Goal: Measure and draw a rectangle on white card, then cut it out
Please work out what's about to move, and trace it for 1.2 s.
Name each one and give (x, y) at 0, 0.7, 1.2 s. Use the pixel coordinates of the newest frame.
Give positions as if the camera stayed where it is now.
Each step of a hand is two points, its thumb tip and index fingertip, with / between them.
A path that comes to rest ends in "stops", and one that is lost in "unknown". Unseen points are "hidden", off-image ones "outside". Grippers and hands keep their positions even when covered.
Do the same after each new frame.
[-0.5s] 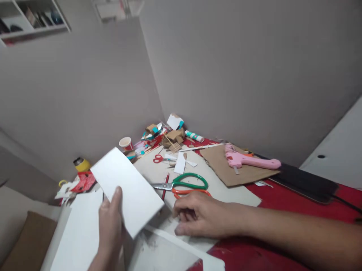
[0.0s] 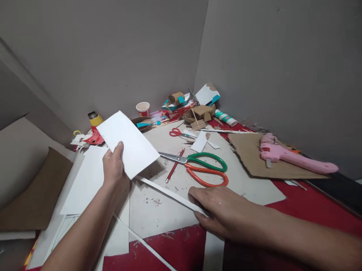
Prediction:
white card rectangle: (128, 144) (143, 152) (145, 157)
thin white card offcut: (189, 205) (268, 146) hidden
left hand: (122, 143)/(123, 141) (134, 145)/(136, 143) (139, 151)/(141, 149)
right hand: (201, 213)/(198, 212) (318, 102)/(296, 103) (309, 159)/(280, 144)

